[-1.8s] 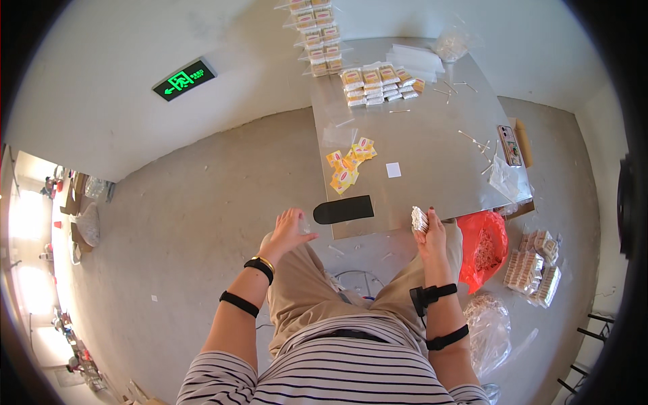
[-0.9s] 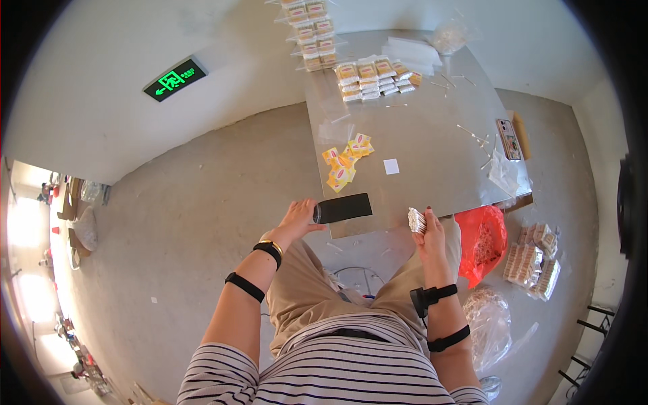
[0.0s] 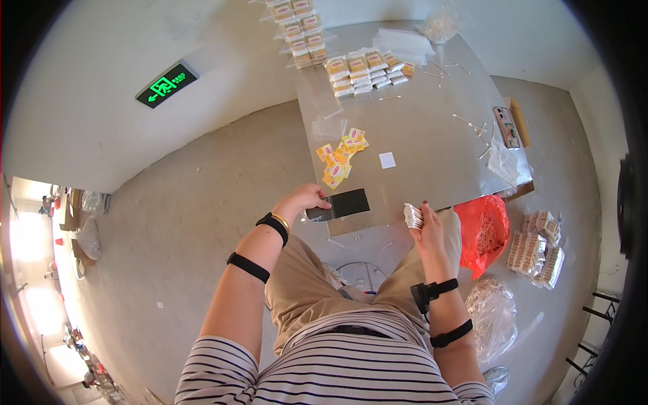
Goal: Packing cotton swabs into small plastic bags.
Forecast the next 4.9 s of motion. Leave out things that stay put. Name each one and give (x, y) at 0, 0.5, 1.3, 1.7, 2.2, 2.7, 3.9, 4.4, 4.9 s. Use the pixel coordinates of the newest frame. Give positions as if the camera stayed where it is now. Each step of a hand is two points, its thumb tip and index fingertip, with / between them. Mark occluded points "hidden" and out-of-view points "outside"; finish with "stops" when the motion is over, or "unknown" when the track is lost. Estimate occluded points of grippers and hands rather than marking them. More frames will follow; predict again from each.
bundle of cotton swabs: (413, 216) (432, 227) (444, 318) (455, 334) (455, 347) (461, 334) (474, 327) (476, 342) (471, 346)
left hand: (329, 208)/(324, 200) (370, 219)/(365, 205) (412, 343)/(426, 358) (412, 356)/(428, 369) (421, 359)/(428, 381) (423, 339)/(423, 347) (421, 350)/(436, 364) (421, 355)/(431, 363) (424, 350)/(430, 360)
right hand: (426, 203)/(418, 210) (424, 194)/(418, 212) (481, 265)/(449, 284) (508, 298)/(471, 306) (508, 324)/(477, 322) (505, 329)/(487, 317) (523, 297)/(488, 301) (525, 327)/(500, 319) (515, 348)/(501, 329)

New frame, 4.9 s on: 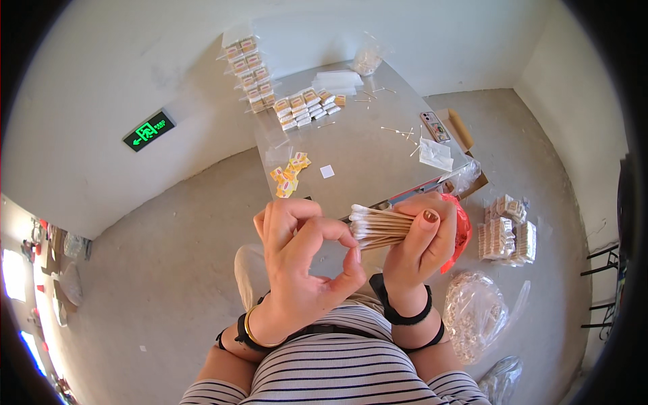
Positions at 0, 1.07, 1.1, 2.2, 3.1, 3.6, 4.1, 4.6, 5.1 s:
bundle of cotton swabs: (382, 227) (378, 220) (374, 219) (337, 212) (334, 200) (335, 197) (339, 195) (341, 196) (338, 189)
small white square card: (327, 171) (327, 171) (327, 171) (327, 171) (327, 171) (327, 171) (325, 159) (315, 156) (315, 156)
left hand: (348, 255)/(346, 246) (332, 263)/(326, 210) (363, 294)/(364, 237) (334, 229)/(336, 221) (323, 207)/(319, 199) (343, 216)/(331, 181) (344, 212)/(335, 183) (344, 212)/(334, 180) (337, 203)/(332, 182)
right hand: (425, 211)/(405, 207) (405, 178)/(379, 193) (400, 177)/(374, 192) (338, 199)/(340, 210) (339, 181)/(343, 187) (342, 179)/(344, 183) (335, 175)/(330, 170) (330, 174)/(319, 170) (358, 183)/(348, 176)

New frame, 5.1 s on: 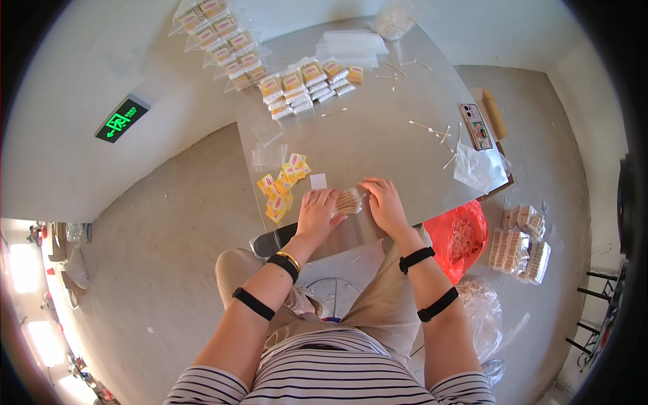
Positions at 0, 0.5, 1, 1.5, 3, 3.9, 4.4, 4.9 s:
bundle of cotton swabs: (346, 201) (343, 180) stops
left hand: (343, 218)/(339, 192) (338, 193)/(333, 168) (331, 215)/(326, 194) (335, 213)/(334, 186) (336, 215)/(336, 194) (333, 206)/(332, 194) (342, 215)/(336, 184) (343, 216)/(333, 183)
right hand: (372, 196)/(361, 186) (365, 216)/(356, 200) (356, 202)/(347, 186) (356, 202)/(347, 193) (358, 192)/(348, 181) (357, 196)/(348, 183) (355, 200)/(346, 187) (350, 187)/(351, 176)

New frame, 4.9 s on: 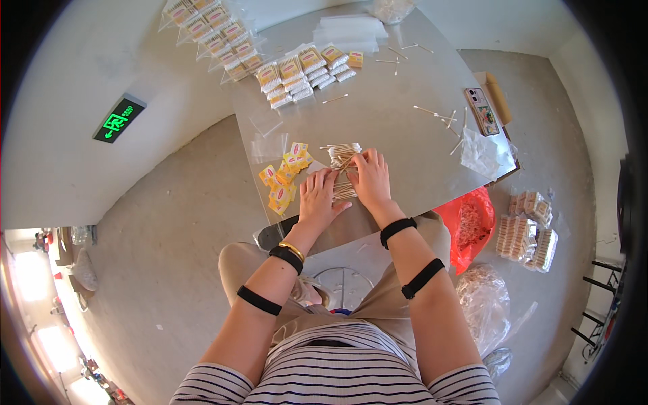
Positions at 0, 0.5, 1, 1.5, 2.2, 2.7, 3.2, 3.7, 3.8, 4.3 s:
left hand: (348, 205)/(336, 172) (349, 205)/(338, 169) (346, 206)/(336, 177) (350, 207)/(341, 175) (344, 211)/(334, 170) (335, 184)/(330, 176) stops
right hand: (354, 175)/(354, 163) (354, 176)/(354, 173) (354, 173)/(351, 171) (365, 166)/(363, 166) (357, 170)/(357, 171) (372, 165)/(372, 162) (363, 165)/(363, 165) (357, 161)/(354, 159) (357, 161)/(355, 158) (359, 164)/(359, 162)

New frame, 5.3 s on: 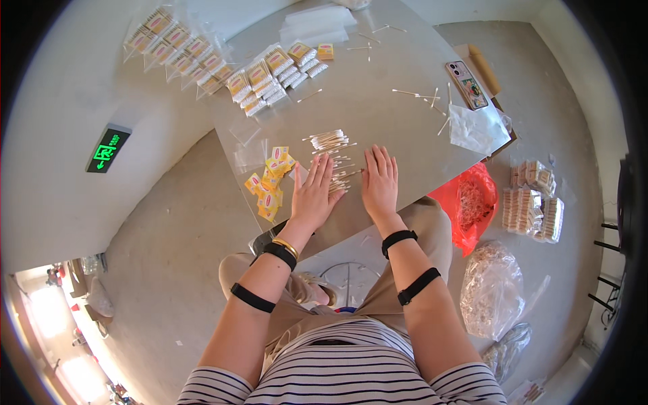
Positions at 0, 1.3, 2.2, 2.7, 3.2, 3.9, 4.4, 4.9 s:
left hand: (344, 193)/(330, 160) (354, 205)/(333, 170) (357, 217)/(333, 182) (356, 210)/(330, 177) (355, 212)/(332, 179) (350, 209)/(329, 177) (340, 206)/(317, 176) (346, 204)/(324, 174)
right hand: (367, 169)/(369, 152) (363, 172)/(367, 152) (364, 172)/(368, 152) (364, 171)/(368, 152) (363, 170)/(367, 151) (358, 167)/(368, 147) (360, 177)/(355, 162) (354, 188)/(356, 165)

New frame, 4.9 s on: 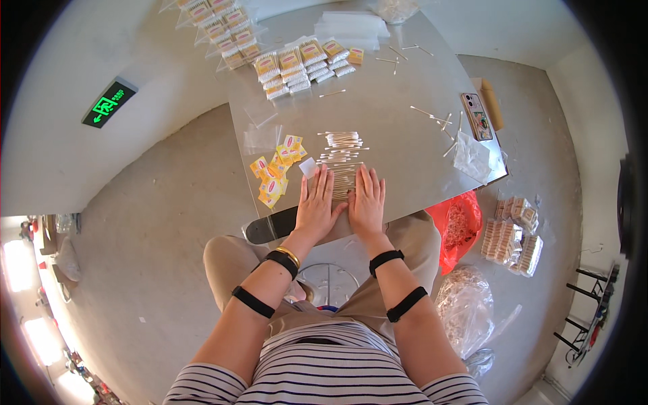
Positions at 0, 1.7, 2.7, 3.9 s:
left hand: (344, 204)/(329, 172) (325, 222)/(319, 201) stops
right hand: (355, 191)/(361, 169) (354, 208)/(344, 195) (345, 192)/(343, 189) (351, 203)/(347, 200)

